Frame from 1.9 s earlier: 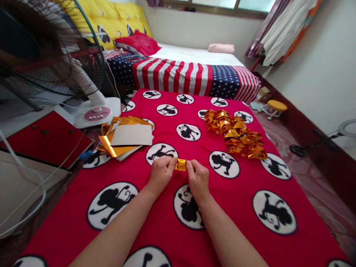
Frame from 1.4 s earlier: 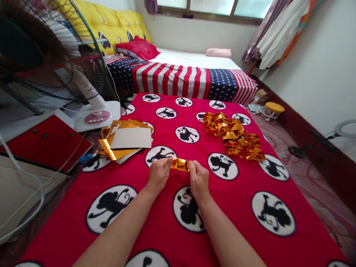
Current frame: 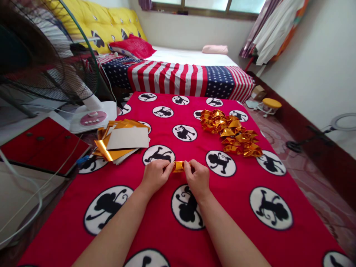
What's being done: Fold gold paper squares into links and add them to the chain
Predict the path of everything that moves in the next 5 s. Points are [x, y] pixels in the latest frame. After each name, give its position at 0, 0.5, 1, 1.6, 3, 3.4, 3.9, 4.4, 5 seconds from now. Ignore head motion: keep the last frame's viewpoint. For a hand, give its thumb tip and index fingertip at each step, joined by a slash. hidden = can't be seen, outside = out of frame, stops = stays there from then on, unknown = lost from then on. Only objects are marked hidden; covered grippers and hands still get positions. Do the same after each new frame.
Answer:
folded gold paper link: [179, 166] [178, 165] [177, 164] [176, 167] [176, 166] [178, 160] stops
left hand: [173, 163]/[168, 173] [172, 160]/[169, 171] [170, 163]/[166, 171] [171, 158]/[164, 170] [171, 160]/[171, 169] [169, 158]/[169, 167] [171, 159]/[172, 165] [171, 158]/[173, 157] [170, 160]/[170, 162]
right hand: [186, 162]/[188, 172] [186, 162]/[187, 172] [185, 164]/[185, 173] [183, 166]/[185, 175] [183, 165]/[185, 175] [189, 159]/[189, 159] [188, 159]/[188, 161] [189, 159]/[191, 161] [187, 161]/[189, 158]

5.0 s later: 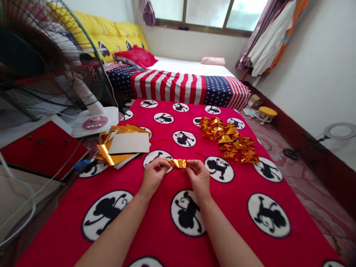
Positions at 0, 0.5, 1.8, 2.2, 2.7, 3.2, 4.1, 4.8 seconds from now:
folded gold paper link: [179, 163] [179, 162] [180, 162] [178, 162] [210, 149] [207, 139] stops
left hand: [170, 165]/[170, 167] [171, 165]/[170, 165] [177, 174]/[187, 168] [166, 168]/[173, 170] [164, 167]/[171, 168] [164, 167]/[171, 168] [148, 157]/[152, 150] [139, 151]/[138, 144]
right hand: [187, 166]/[188, 163] [187, 165]/[189, 162] [184, 169]/[187, 160] [187, 165]/[186, 163] [215, 151]/[218, 150] [204, 154]/[206, 147] [201, 155]/[202, 151] [201, 156]/[202, 152]

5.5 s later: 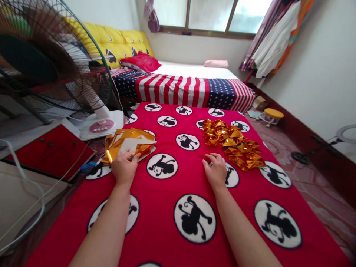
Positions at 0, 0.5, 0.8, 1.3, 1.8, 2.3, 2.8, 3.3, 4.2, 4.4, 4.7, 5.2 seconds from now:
gold foil sheet with white back: [137, 146] [136, 145] [133, 144] [144, 147] [169, 158] [187, 169] [186, 164] [184, 162] [186, 160] stops
left hand: [138, 153]/[137, 155] [134, 151]/[131, 159] [128, 151]/[129, 157] [137, 154]/[140, 153] [166, 162]/[169, 156] [176, 180]/[189, 176] [181, 166]/[180, 168] [179, 164]/[172, 152] [180, 155]/[180, 155] stops

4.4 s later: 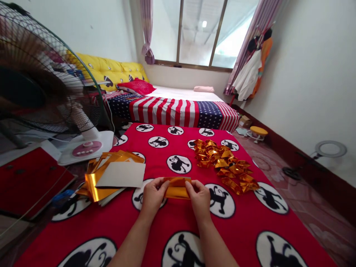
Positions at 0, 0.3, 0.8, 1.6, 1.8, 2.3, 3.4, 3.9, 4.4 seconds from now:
gold foil sheet with white back: [177, 188] [178, 187] [177, 188] [179, 186] [179, 187] [180, 186] [178, 182] [173, 179] [172, 179]
left hand: [170, 181]/[171, 181] [170, 182]/[171, 181] [169, 181]/[169, 181] [170, 184]/[176, 184] [168, 185]/[175, 185] [174, 187]/[176, 182] [172, 184]/[173, 178] [167, 180]/[159, 167] [176, 185]/[169, 182]
right hand: [186, 182]/[186, 187] [187, 181]/[187, 188] [188, 181]/[187, 188] [189, 181]/[188, 186] [189, 181]/[188, 186] [191, 181]/[189, 187] [177, 185]/[178, 195] [183, 184]/[182, 190] [181, 184]/[180, 190]

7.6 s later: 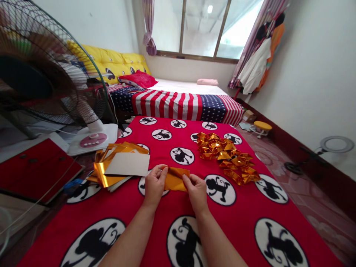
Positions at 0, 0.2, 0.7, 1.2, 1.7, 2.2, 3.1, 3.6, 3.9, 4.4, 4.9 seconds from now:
left hand: [167, 168]/[167, 168] [170, 169]/[163, 159] [171, 177]/[172, 168] [172, 175]/[175, 169] [174, 183]/[176, 171] [171, 183]/[176, 173] [168, 179]/[164, 160] [168, 185]/[173, 176] [166, 186]/[175, 187] [169, 200]/[174, 190] [168, 186]/[168, 190]
right hand: [185, 175]/[184, 183] [190, 172]/[190, 181] [169, 184]/[176, 166] [171, 191]/[183, 172] [175, 191]/[184, 172] [166, 195]/[174, 174] [187, 179]/[191, 171] [191, 186]/[187, 185] [192, 189]/[185, 187] [186, 192]/[181, 192] [186, 183]/[184, 187]

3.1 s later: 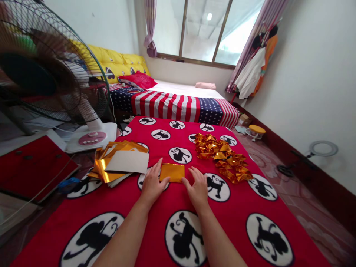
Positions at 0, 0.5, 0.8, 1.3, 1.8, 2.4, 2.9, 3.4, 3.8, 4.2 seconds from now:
left hand: [167, 176]/[163, 158] [167, 182]/[172, 173] [165, 183]/[173, 184] [167, 196]/[172, 187] [166, 183]/[166, 187] [166, 180]/[163, 185] [165, 182]/[161, 186] [164, 180]/[161, 185] stops
right hand: [185, 177]/[188, 169] [188, 183]/[185, 182] [189, 185]/[182, 184] [183, 189]/[179, 189] [184, 180]/[182, 184] [183, 181]/[184, 186] [186, 182]/[186, 187] stops

